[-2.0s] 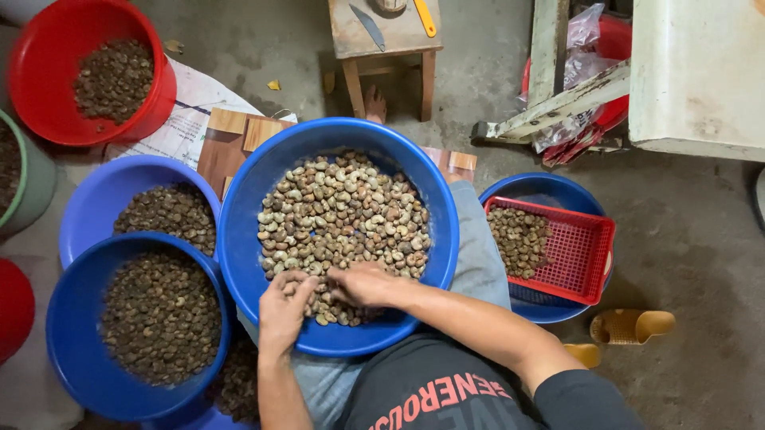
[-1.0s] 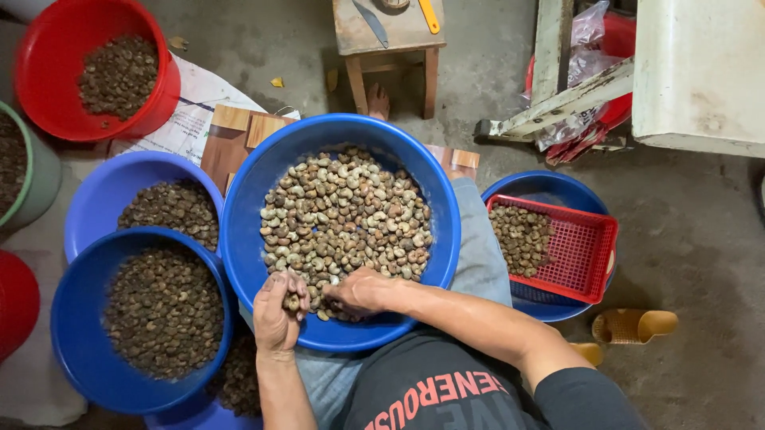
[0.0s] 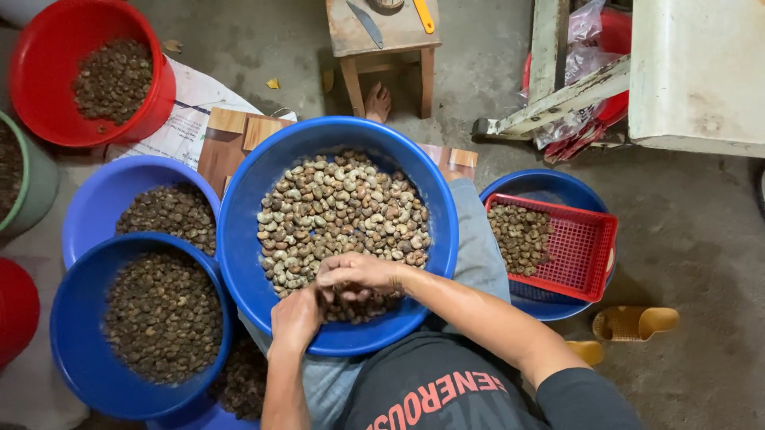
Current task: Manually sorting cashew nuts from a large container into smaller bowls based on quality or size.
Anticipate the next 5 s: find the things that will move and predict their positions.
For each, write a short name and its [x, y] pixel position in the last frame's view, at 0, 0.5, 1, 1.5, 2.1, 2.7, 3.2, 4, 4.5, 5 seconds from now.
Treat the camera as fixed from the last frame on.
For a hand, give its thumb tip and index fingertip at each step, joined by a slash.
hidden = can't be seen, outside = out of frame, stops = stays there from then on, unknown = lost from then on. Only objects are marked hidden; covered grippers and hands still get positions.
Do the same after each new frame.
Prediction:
handful of cashew nuts: [349, 288] [343, 278] [346, 273] [351, 269] [489, 212] hidden hidden hidden hidden hidden
left hand: [320, 302]/[314, 302] [307, 306]/[305, 311] [314, 280]/[309, 277] [353, 266]/[349, 255] [322, 278]/[304, 257] [320, 271]/[310, 257] [330, 248]/[324, 244] [325, 248]/[327, 242] [341, 252]/[337, 249] [346, 231]/[344, 226]
right hand: [323, 276]/[326, 282] [325, 268]/[336, 276] [332, 245]/[332, 266] [334, 232]/[334, 252] [497, 180]/[480, 191] [573, 238]/[571, 242] [446, 197]/[437, 181] [394, 222]/[398, 214] [390, 169]/[392, 183] [380, 206]/[388, 201]

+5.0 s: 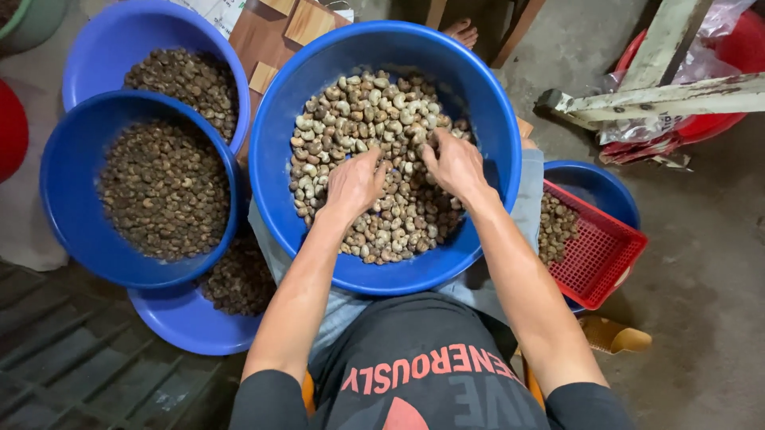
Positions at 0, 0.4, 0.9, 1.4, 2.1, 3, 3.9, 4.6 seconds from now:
handful of cashew nuts: hidden hidden hidden [443, 147] hidden hidden [432, 173] [409, 191]
left hand: [382, 169]/[379, 163] [395, 166]/[387, 159] [381, 158]/[391, 154] [410, 180]/[407, 171] [408, 188]/[400, 174] [373, 136]/[376, 146] [396, 164]/[384, 158] [416, 186]/[413, 173]
right hand: [425, 152]/[434, 150] [414, 157]/[422, 141] [416, 142]/[421, 134] [452, 106]/[441, 128] [426, 169]/[432, 155] [423, 184]/[433, 176] [438, 135]/[424, 146] [407, 151]/[394, 162]

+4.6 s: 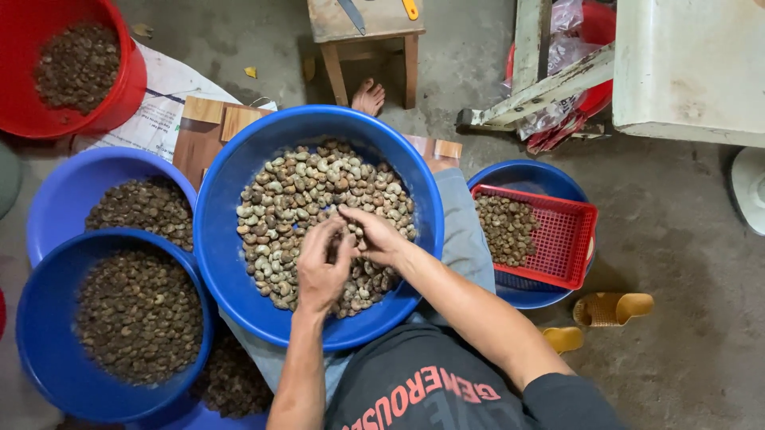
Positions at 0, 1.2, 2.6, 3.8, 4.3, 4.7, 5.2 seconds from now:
left hand: [349, 235]/[343, 224] [320, 255]/[310, 251] [315, 248]/[324, 241] [359, 249]/[354, 231] [341, 242]/[343, 236] [330, 228]/[339, 232] [361, 258]/[357, 252]
right hand: [340, 204]/[335, 216] [518, 210]/[532, 214] [373, 214]/[370, 207] [362, 238]/[369, 236] [377, 235]/[375, 227] [380, 235]/[375, 227] [370, 242]/[377, 233]

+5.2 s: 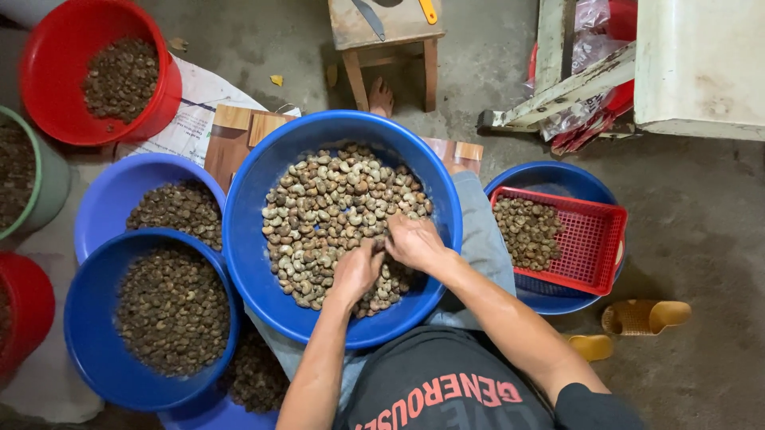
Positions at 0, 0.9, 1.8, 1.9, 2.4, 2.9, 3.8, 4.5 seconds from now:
left hand: [382, 258]/[379, 252] [367, 243]/[367, 248] [390, 272]/[385, 263] [388, 271]/[384, 263] [385, 256]/[376, 252] [356, 230]/[363, 241] [385, 279]/[380, 276] [408, 291]/[391, 291]
right hand: [392, 242]/[398, 233] [400, 247]/[397, 239] [396, 214]/[392, 222] [393, 213]/[391, 224] [401, 246]/[399, 239] [394, 252]/[390, 248] [394, 223]/[392, 224] [396, 217]/[400, 221]

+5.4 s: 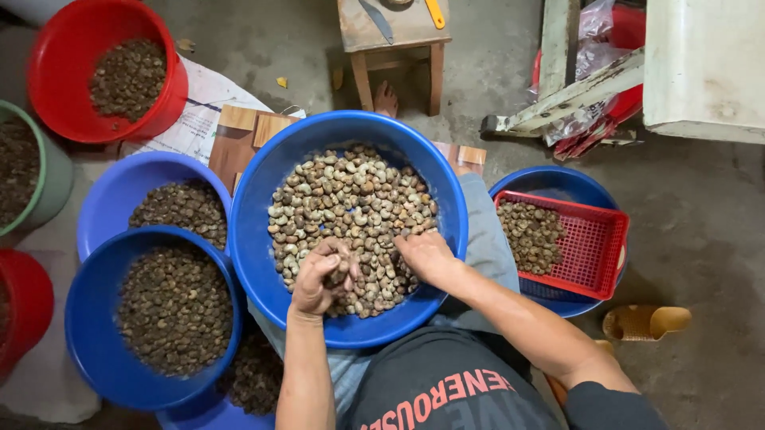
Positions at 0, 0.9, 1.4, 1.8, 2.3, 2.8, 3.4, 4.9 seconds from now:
handful of cashew nuts: hidden [369, 274] [374, 266] [510, 206] [539, 242] hidden hidden hidden
left hand: [337, 254]/[346, 247] [336, 233]/[337, 234] [350, 246]/[354, 243] [354, 257]/[354, 254] [360, 261]/[358, 259] [354, 259]/[348, 260] [383, 249]/[378, 238] [347, 223]/[353, 223]
right hand: [405, 249]/[402, 246] [364, 243]/[358, 254] [369, 224]/[366, 244] [519, 174]/[502, 184] [554, 227]/[553, 233] [419, 190]/[413, 174] [406, 223]/[406, 217] [405, 228]/[409, 221]

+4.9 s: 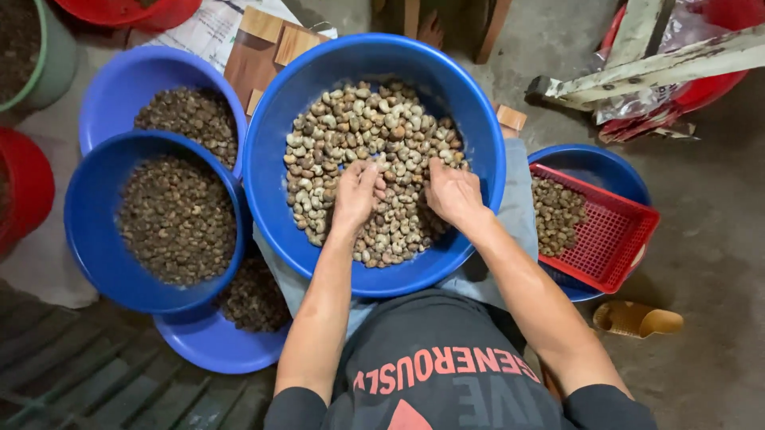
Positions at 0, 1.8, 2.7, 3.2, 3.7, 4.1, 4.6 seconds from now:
left hand: [374, 168]/[379, 169] [390, 180]/[390, 183] [407, 198]/[396, 191] [403, 193]/[390, 189] [374, 164]/[388, 169] [390, 190]/[381, 186] [383, 192]/[372, 183]
right hand: [433, 185]/[439, 178] [418, 176]/[415, 166] [425, 138]/[430, 157] [420, 189]/[425, 175] [411, 191]/[414, 182] [425, 160]/[414, 160] [410, 185]/[414, 172]

